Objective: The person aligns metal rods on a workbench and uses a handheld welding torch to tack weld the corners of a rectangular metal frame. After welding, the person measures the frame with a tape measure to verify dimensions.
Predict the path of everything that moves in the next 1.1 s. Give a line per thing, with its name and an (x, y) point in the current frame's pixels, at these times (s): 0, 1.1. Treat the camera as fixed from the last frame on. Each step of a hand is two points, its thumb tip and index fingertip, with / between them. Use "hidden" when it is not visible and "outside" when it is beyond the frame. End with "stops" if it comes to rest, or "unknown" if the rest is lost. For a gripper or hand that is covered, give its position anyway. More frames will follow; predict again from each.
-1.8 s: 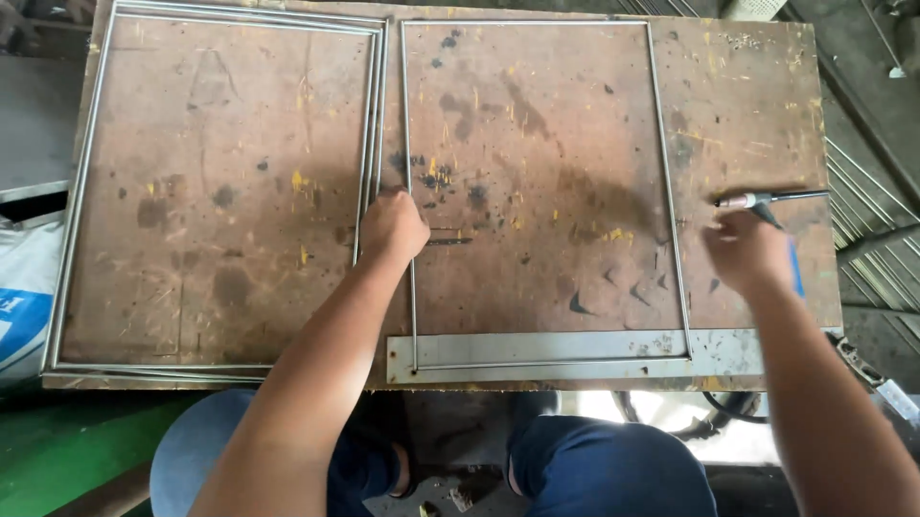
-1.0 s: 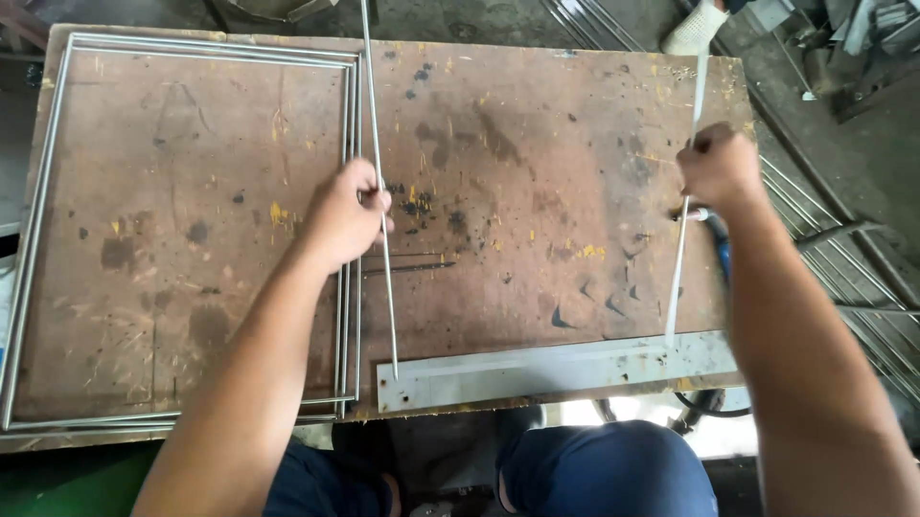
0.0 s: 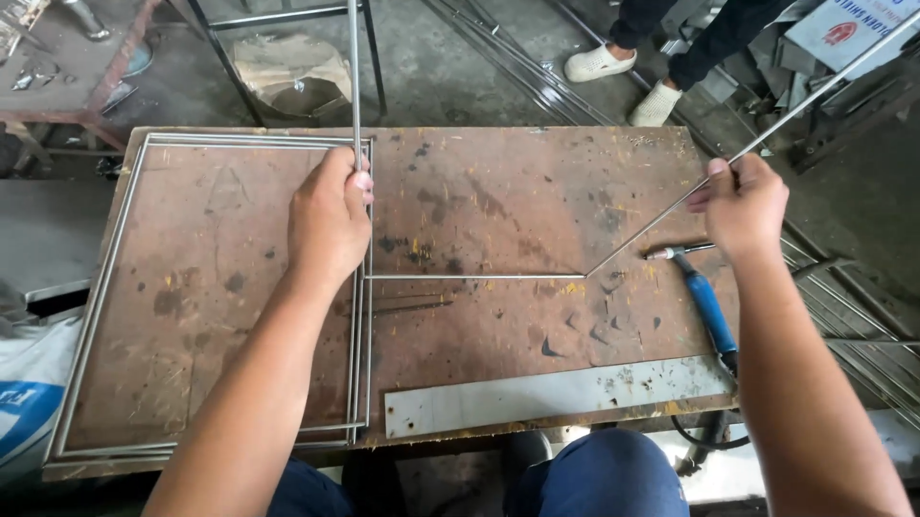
rectangular metal rod frame: (543, 141) (294, 149)
left hand: (351, 178)/(362, 178) (15, 163)/(47, 151)
right hand: (716, 161)/(719, 188) (504, 96)/(493, 102)

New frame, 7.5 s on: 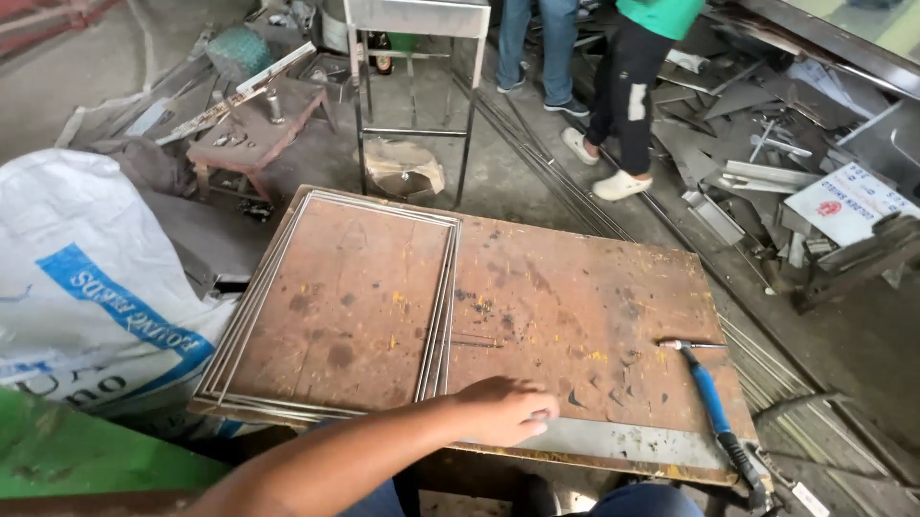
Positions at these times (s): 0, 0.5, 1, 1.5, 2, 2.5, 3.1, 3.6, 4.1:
yellow and black tape measure: hidden hidden hidden hidden hidden hidden (365, 469) (319, 477) (327, 456)
left hand: (539, 428)/(540, 428) (434, 417)/(433, 408) (385, 467)/(399, 454) (428, 340)/(427, 338) (434, 322)/(424, 315) (465, 321)/(464, 315) (378, 472)/(373, 418) (330, 474)/(333, 462) (336, 431)/(339, 432)

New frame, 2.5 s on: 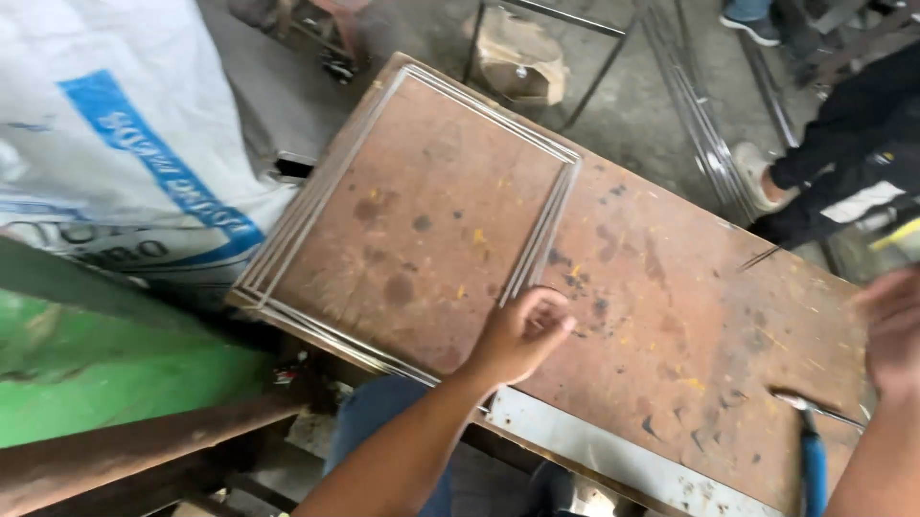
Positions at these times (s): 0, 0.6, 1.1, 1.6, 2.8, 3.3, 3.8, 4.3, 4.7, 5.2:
rectangular metal rod frame: (417, 230) (417, 230) (417, 230) (417, 230) (400, 225) (397, 237) (405, 230) stops
yellow and black tape measure: hidden (400, 477) (344, 440) (358, 414) (389, 436) (379, 498) outside outside stops
left hand: (568, 323)/(565, 310) (417, 505)/(423, 420) (358, 444)/(363, 423) (373, 389)/(376, 386) (403, 418)/(394, 413) (395, 479)/(387, 467) (409, 504)/(394, 495) (421, 512)/(408, 503) stops
right hand: (870, 294)/(856, 292) (516, 395)/(510, 379) (576, 326)/(574, 310) (511, 329)/(516, 341) (493, 316)/(497, 317) (487, 314)/(493, 317) (483, 318)/(488, 324) (483, 319)/(485, 328) stops

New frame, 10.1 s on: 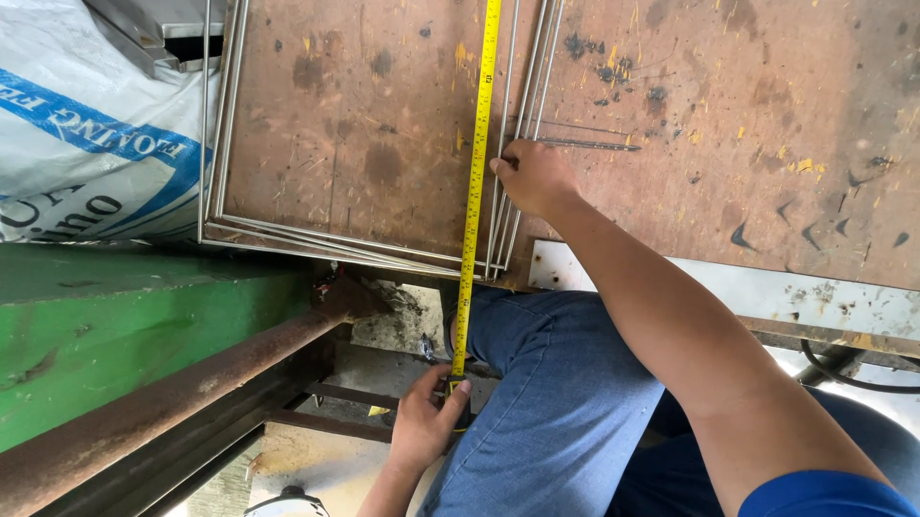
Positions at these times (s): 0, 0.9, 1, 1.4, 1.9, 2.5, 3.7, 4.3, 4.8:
rectangular metal rod frame: (362, 60) (362, 60) (362, 59) (362, 58) (361, 57) (359, 57) (361, 54) (410, 88) (410, 88)
yellow and black tape measure: (454, 401) (454, 401) (454, 401) (454, 400) (453, 400) (453, 401) (441, 392) (465, 334) (814, 256)
left hand: (465, 384)/(455, 370) (467, 383)/(453, 369) (467, 383)/(454, 369) (467, 383)/(454, 370) (466, 382)/(456, 370) (466, 382)/(454, 368) (446, 382)/(428, 357) (455, 317)/(440, 279) (772, 318)/(736, 219)
right hand: (495, 161)/(504, 169) (494, 161)/(504, 174) (494, 161)/(504, 174) (494, 161)/(504, 173) (495, 160)/(504, 175) (495, 159)/(504, 172) (507, 140)/(519, 152) (681, 309)/(666, 280) (806, 297)/(774, 277)

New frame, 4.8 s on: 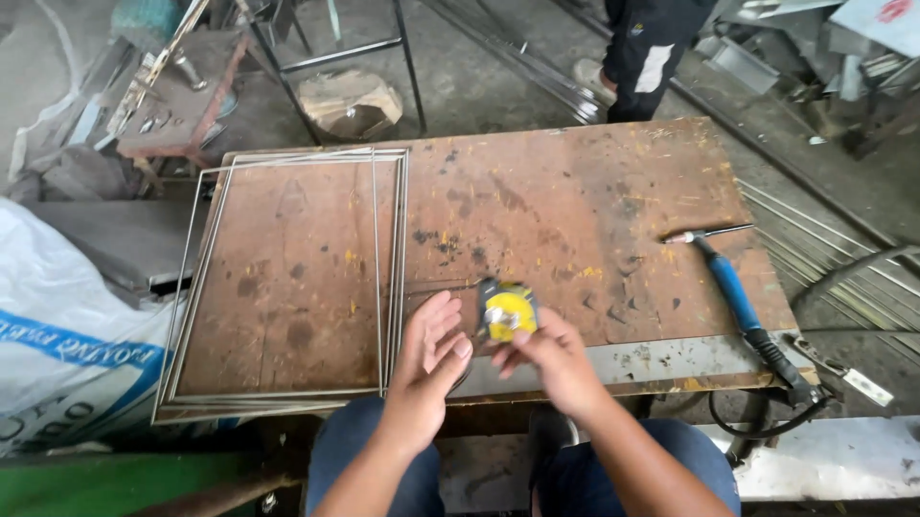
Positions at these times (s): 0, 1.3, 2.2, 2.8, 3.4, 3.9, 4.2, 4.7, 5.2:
rectangular metal rod frame: (280, 280) (294, 267) (337, 257) stops
yellow and black tape measure: (507, 312) (524, 347) (486, 366) (490, 504) (438, 493) (435, 448) (437, 466) stops
left hand: (460, 344)/(448, 300) (396, 291)/(400, 293) (455, 361)/(450, 353) (350, 272)/(349, 272) (389, 268)/(395, 271) (404, 284)/(410, 283) (399, 282)/(406, 283) stops
right hand: (511, 336)/(499, 330) (522, 307)/(503, 325) (467, 380)/(481, 344) (462, 456)/(465, 484) (426, 435)/(425, 456) (424, 395)/(424, 414) (432, 414)/(429, 432) (426, 423)/(422, 443) (430, 423)/(426, 442)

